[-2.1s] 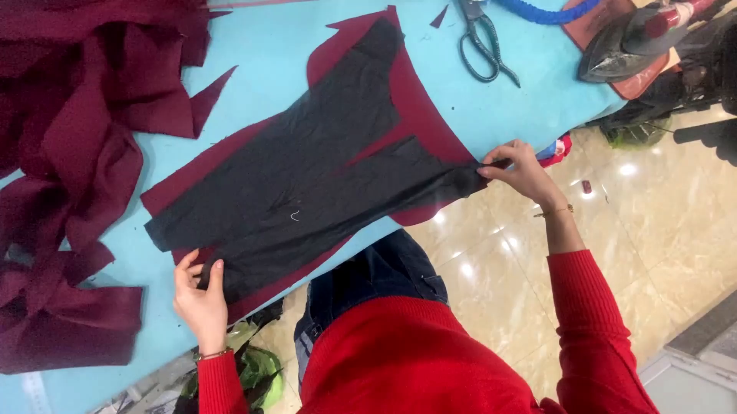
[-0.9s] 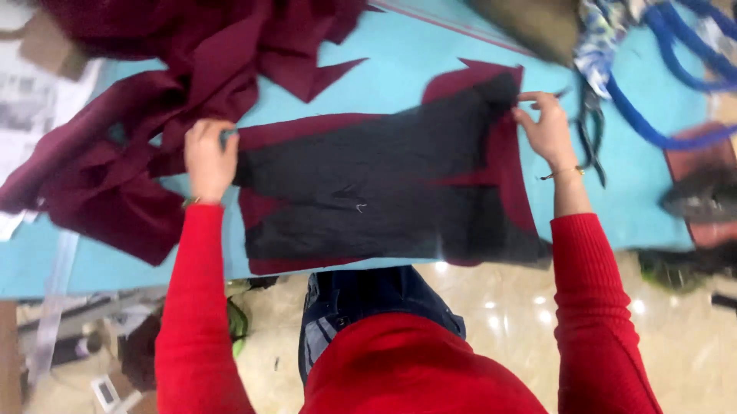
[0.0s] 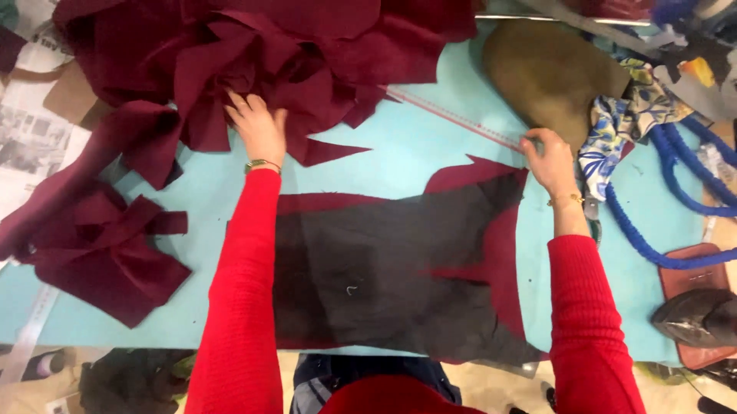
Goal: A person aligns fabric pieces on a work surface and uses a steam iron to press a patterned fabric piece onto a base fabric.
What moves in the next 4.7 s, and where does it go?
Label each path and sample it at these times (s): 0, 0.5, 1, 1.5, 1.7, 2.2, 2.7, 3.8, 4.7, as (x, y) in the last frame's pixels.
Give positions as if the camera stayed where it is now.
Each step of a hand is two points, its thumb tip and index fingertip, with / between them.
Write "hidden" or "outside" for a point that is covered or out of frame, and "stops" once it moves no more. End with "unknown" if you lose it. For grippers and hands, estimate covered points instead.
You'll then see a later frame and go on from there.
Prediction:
black fabric panel with white mark: (386, 308) (386, 308) (386, 308) (384, 290) (381, 279) (378, 273) (368, 268) (373, 264) (369, 274)
plain black fabric panel: (386, 236) (381, 236) (377, 230) (383, 216) (380, 208) (379, 199) stops
burgundy base fabric panel: (391, 271) (392, 271) (383, 267) (389, 253) (388, 244) (394, 237) (391, 234) (395, 236) (385, 240)
large heap of burgundy fabric: (259, 63) (254, 41) (309, 115) stops
left hand: (284, 115)/(250, 95) (260, 119)/(224, 67) (272, 196)/(264, 195) (259, 177)/(252, 176) (258, 169)/(250, 169) (320, 274)/(314, 255) (447, 328)/(450, 303) (456, 327)/(453, 299) (432, 322)/(436, 286)
right hand: (523, 139)/(526, 133) (504, 160)/(505, 150) (505, 162)/(508, 157) (523, 139)/(525, 137) (515, 128)/(518, 123) (565, 261)/(580, 247) (538, 329)/(551, 332) (536, 318)/(539, 319) (545, 321)/(557, 319)

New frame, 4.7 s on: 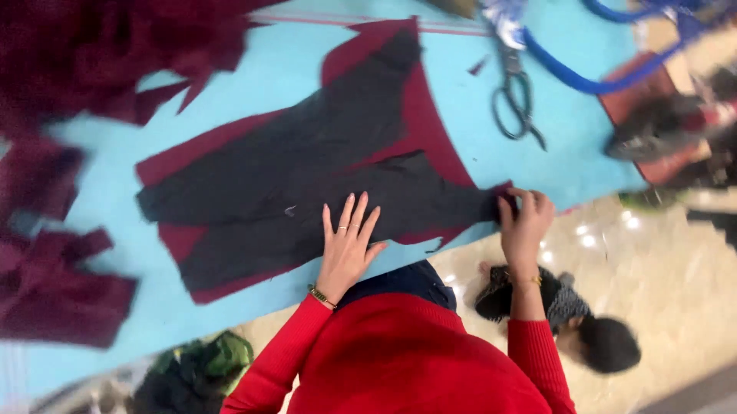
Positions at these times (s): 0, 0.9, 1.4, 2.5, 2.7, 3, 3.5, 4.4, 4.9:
left hand: (389, 244)/(379, 208) (205, 285)/(195, 300) (201, 281)/(192, 294) (197, 293)/(193, 304) (192, 284)/(177, 289) (191, 211)/(176, 205) (219, 276)/(198, 279) (188, 208)/(168, 198) (187, 188)/(174, 191)
right hand: (501, 200)/(510, 193) (371, 194)/(370, 181) (369, 195)/(368, 181) (364, 198)/(362, 182) (367, 195)/(364, 180) (373, 184)/(368, 174) (435, 154)/(424, 150) (421, 93)/(422, 76) (417, 47)/(425, 46)

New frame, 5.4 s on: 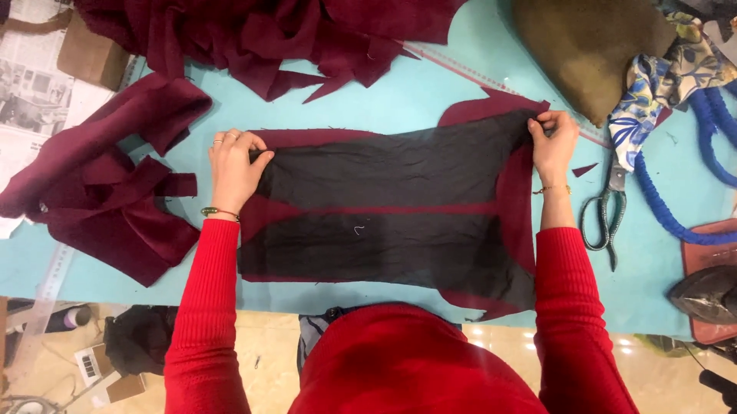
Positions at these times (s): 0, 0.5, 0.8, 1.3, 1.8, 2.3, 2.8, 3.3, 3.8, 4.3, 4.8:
black fabric panel with white mark: (380, 247) (387, 244) (388, 241) (386, 237) (386, 234) (396, 236) (395, 238) (396, 233) (397, 234) (397, 241) (381, 240)
left hand: (270, 156)/(260, 153) (288, 209)/(276, 204) (292, 223)/(280, 222) (289, 223)/(280, 227) (286, 223)/(278, 226) (323, 245)/(317, 231) (298, 254)/(308, 245) (286, 254)/(292, 234) (288, 258)/(287, 231) (406, 268)/(399, 230) (312, 246)/(292, 215)
right hand: (530, 120)/(540, 118) (553, 158)/(566, 143) (497, 228)/(504, 221) (505, 218)/(507, 216) (496, 209)/(500, 215) (500, 263)/(515, 250) (513, 302)/(517, 294) (548, 297)/(542, 303) (558, 305)/(559, 306) (448, 249)/(464, 219) (438, 247)/(454, 217)

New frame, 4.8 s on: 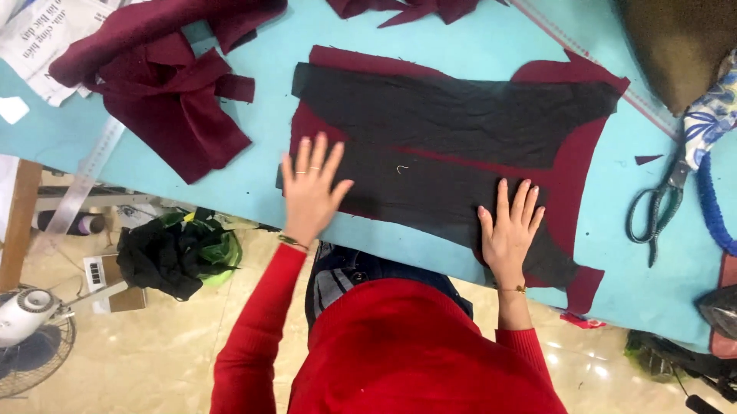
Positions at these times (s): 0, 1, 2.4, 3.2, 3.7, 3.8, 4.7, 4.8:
black fabric panel with white mark: (420, 193) (432, 197) (447, 197) (439, 198) (425, 196) stops
left hand: (354, 181)/(342, 145) (425, 202)/(426, 181) (462, 191)/(470, 164) (459, 223)/(475, 182) (400, 205)/(397, 165) (378, 195)/(370, 157) (269, 174)/(269, 157) (278, 174)/(274, 167)
right hand: (479, 208)/(502, 181) (552, 200)/(558, 195) (549, 202)/(566, 193) (540, 242)/(582, 230) (471, 203)/(494, 174) stops

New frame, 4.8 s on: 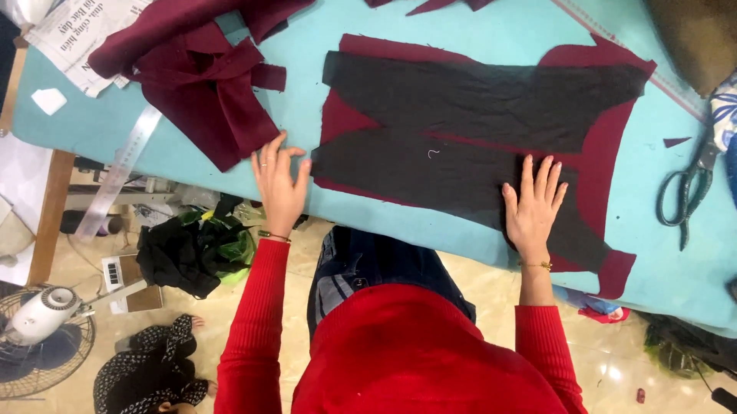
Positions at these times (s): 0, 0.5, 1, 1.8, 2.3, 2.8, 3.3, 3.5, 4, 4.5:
clear ruler with red markings: (607, 38) (607, 38) (607, 38) (607, 38) (607, 38) (607, 38) (636, 7) outside stops
left hand: (307, 159)/(302, 153) (321, 156)/(302, 139) (377, 195)/(371, 168) (368, 188)/(352, 154) (390, 166)/(376, 128) (408, 138)/(395, 100) (434, 129)/(422, 88) (435, 127)/(422, 87) (437, 130)/(421, 91) (437, 129)/(420, 92)
right hand: (505, 185)/(527, 157) (503, 185)/(523, 158) (504, 186)/(525, 158) (510, 185)/(533, 158) (563, 179)/(595, 157) (634, 118)/(654, 97) (661, 69)/(666, 59) (661, 70)/(657, 62) (629, 68)/(639, 72) (680, 75)/(668, 68)

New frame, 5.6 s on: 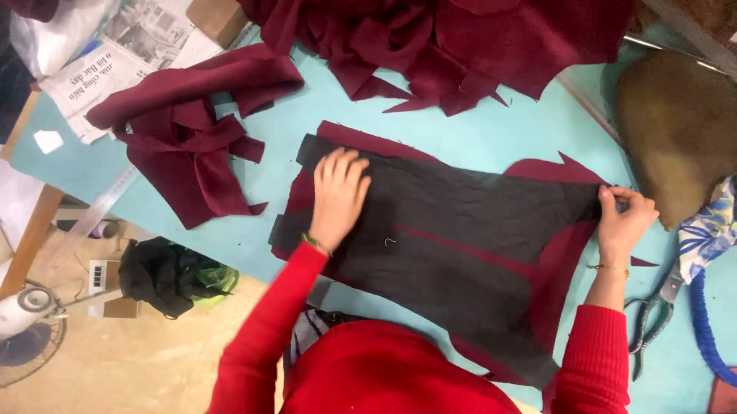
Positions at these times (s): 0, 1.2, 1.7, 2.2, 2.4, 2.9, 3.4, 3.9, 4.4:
left hand: (365, 177)/(365, 163) (377, 174)/(376, 156) (412, 222)/(410, 205) (426, 233)/(429, 202) (434, 238)/(439, 200) (411, 220)/(405, 183) (408, 218)/(401, 182) (357, 187)/(348, 153) (361, 254)/(363, 215)
right hand: (604, 187)/(607, 190) (597, 187)/(605, 193) (602, 182)/(607, 190) (596, 205)/(612, 191) (514, 225)/(537, 198) (524, 220)/(549, 195) (560, 227)/(596, 207) (429, 242)/(453, 214) (428, 240)/(452, 213)

